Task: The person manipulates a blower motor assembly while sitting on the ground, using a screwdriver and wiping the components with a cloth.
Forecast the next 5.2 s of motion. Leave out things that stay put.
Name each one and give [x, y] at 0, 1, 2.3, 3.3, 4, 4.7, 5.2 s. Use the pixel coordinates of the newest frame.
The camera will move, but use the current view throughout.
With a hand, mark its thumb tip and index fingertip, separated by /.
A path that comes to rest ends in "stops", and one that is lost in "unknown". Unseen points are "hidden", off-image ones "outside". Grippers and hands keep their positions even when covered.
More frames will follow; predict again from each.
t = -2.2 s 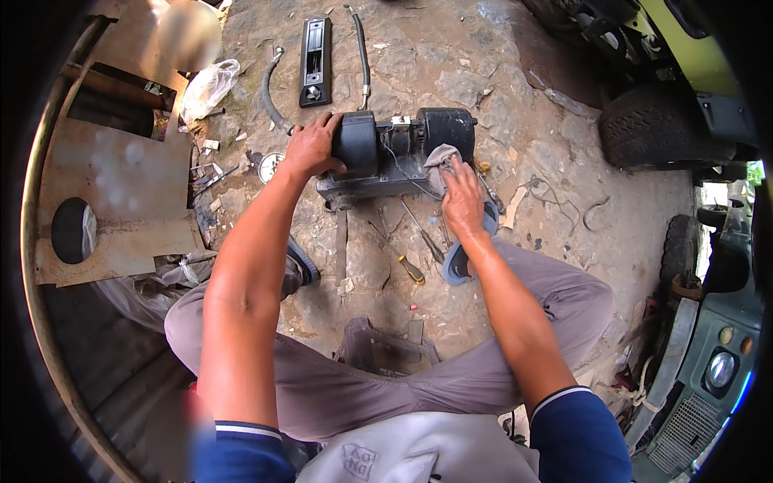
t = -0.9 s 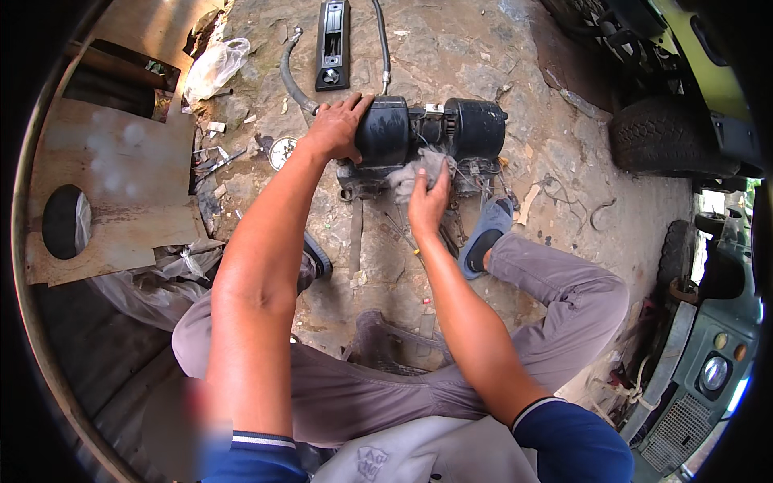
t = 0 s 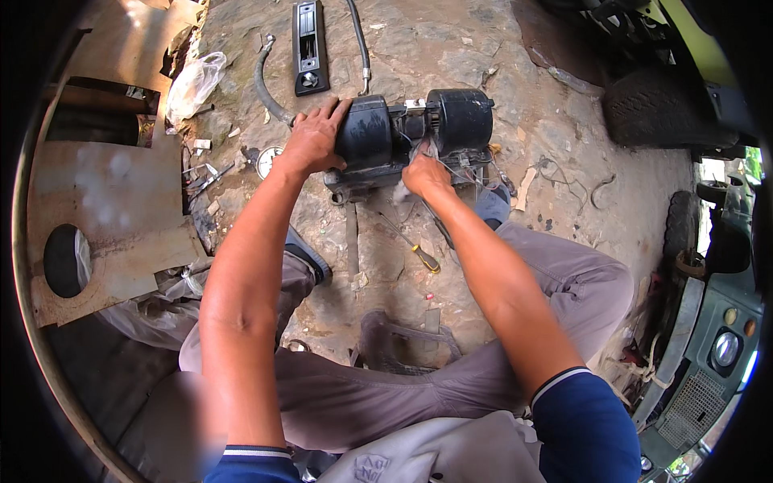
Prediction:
grey cloth rag: [418, 163] [423, 171] [331, 179] [405, 201] [441, 200] [431, 137] [408, 193]
black blower motor assembly: [408, 142] [410, 143] [407, 140] [404, 142] [405, 139] [394, 130] [400, 131]
left hand: [335, 165]/[348, 97] [339, 172]/[349, 102] [337, 167]/[349, 97] [339, 162]/[349, 96] [340, 161]/[350, 92] [332, 146]/[344, 80] [336, 147]/[345, 82]
right hand: [411, 170]/[427, 140] [420, 178]/[436, 141] [332, 201]/[329, 192] [418, 184]/[415, 174] [452, 193]/[458, 176] [436, 179]/[433, 162] [401, 214]/[401, 204]

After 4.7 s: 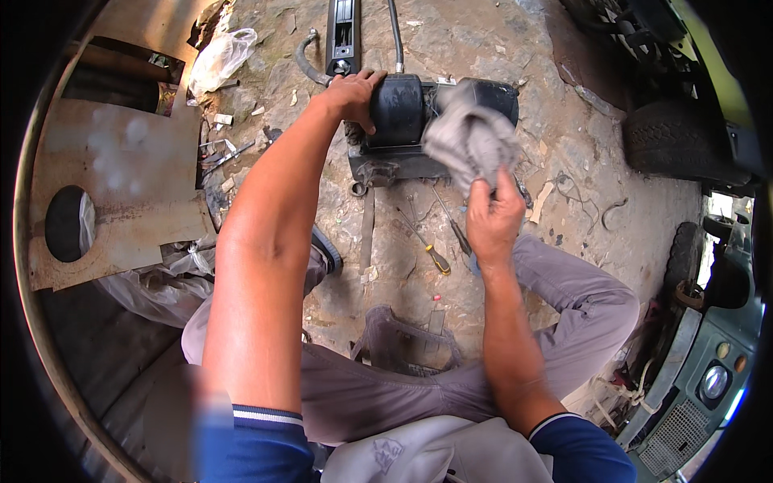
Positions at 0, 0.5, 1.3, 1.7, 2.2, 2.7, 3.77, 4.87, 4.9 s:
grey cloth rag: [471, 140] [439, 192] [456, 164] [357, 212] [441, 191] [542, 182] [483, 176] [427, 122] [427, 121]
right hand: [471, 182]/[470, 166] [428, 213]/[430, 202] [451, 205]/[454, 202] [405, 228]/[402, 217] [470, 207]/[465, 197] [588, 151]/[579, 141] [483, 184]/[479, 169] [433, 134]/[442, 116] [434, 134]/[442, 117]

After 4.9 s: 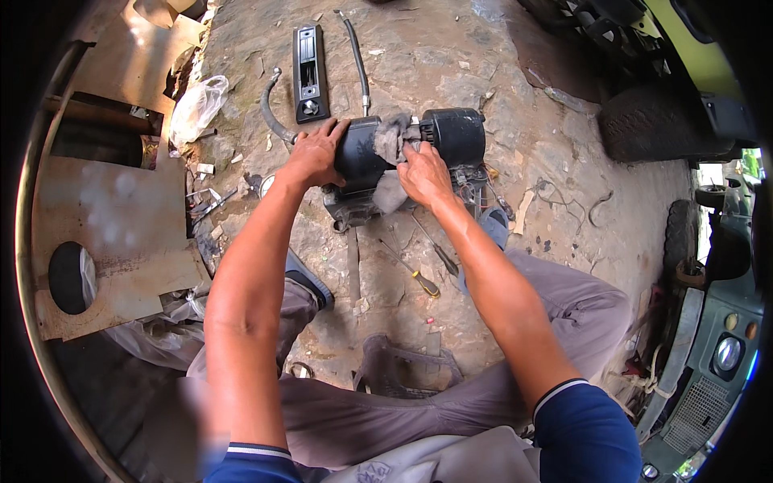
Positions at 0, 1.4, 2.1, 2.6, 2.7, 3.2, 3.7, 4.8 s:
grey cloth rag: [393, 155] [389, 155] [405, 168] [398, 185] [395, 187] [392, 174] [393, 184] [386, 187]
right hand: [401, 167]/[407, 148] [412, 170]/[418, 144] [407, 193]/[417, 183] [406, 171]/[402, 178] [407, 169]/[402, 175] [407, 162]/[400, 164] [401, 180]/[412, 155] [404, 164]/[403, 165]

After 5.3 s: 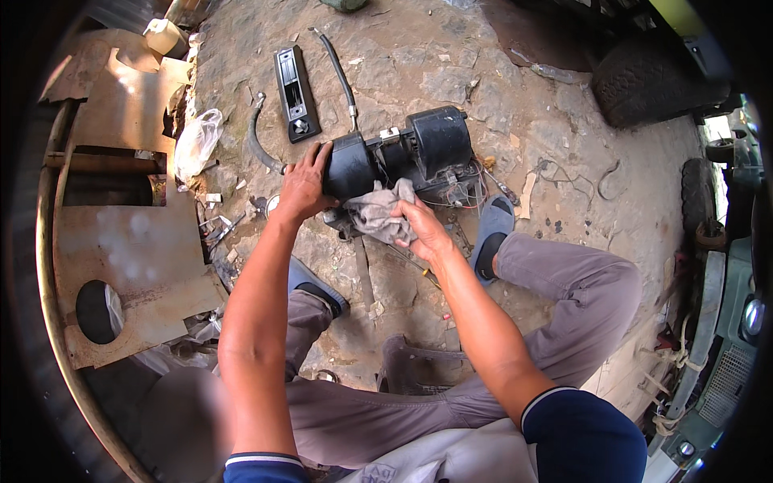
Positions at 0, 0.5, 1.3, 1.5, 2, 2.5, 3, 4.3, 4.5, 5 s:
grey cloth rag: [384, 211] [422, 181] [419, 202] [418, 197] [424, 193] [418, 204] [428, 220] [424, 213] [432, 213] [398, 214]
right hand: [397, 205]/[394, 198] [418, 199]/[428, 166] [417, 185]/[421, 169] [421, 195]/[421, 168] [417, 212]/[431, 185] [419, 193]/[426, 170] [421, 199]/[426, 172] [418, 204]/[419, 189] [400, 225]/[401, 195] [392, 192]/[393, 186]

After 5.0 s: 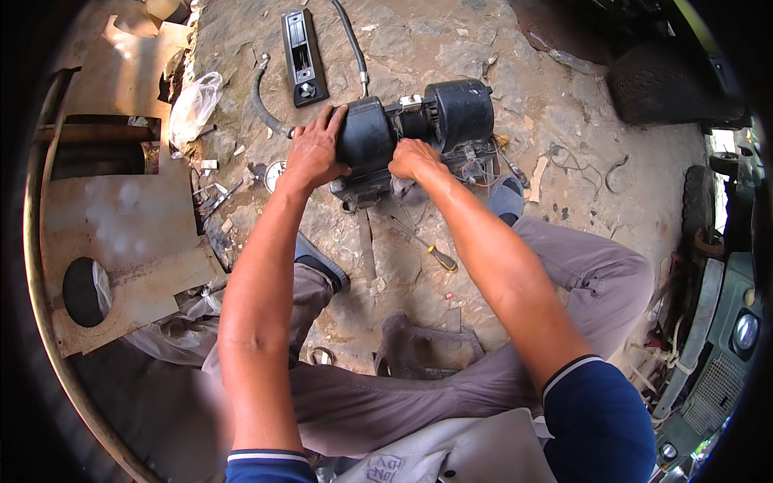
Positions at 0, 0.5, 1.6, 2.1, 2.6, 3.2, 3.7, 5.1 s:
grey cloth rag: [405, 186] [448, 217] [437, 235] [403, 180] [405, 159] [448, 250] [399, 199] [438, 124]
left hand: [343, 172]/[342, 105] [341, 175]/[340, 107] [349, 181]/[347, 114] [345, 173]/[344, 107] [342, 161]/[341, 95] stops
right hand: [400, 162]/[401, 156] [443, 199]/[447, 192] [443, 228]/[434, 215] [403, 203]/[403, 180] [420, 177]/[416, 162] [438, 233]/[425, 226] [409, 185]/[397, 166] [457, 150]/[453, 115]

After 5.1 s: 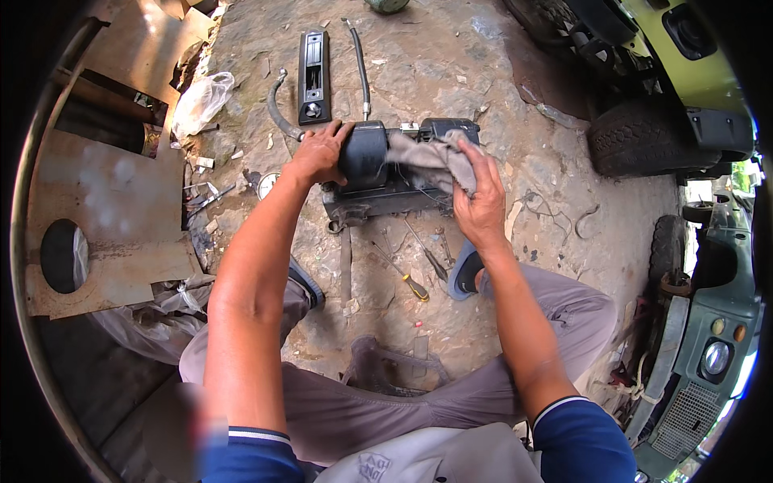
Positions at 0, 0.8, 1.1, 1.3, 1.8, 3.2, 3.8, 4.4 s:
grey cloth rag: [437, 161] [436, 210] [491, 156] [435, 174] [465, 187] [442, 180] [471, 182] [466, 181]
right hand: [450, 186]/[452, 155] [454, 213]/[453, 205] [500, 162]/[498, 152] [439, 197]/[437, 175] [487, 188]/[484, 173] [450, 186]/[451, 177] [438, 206]/[442, 203] [444, 207]/[446, 202]

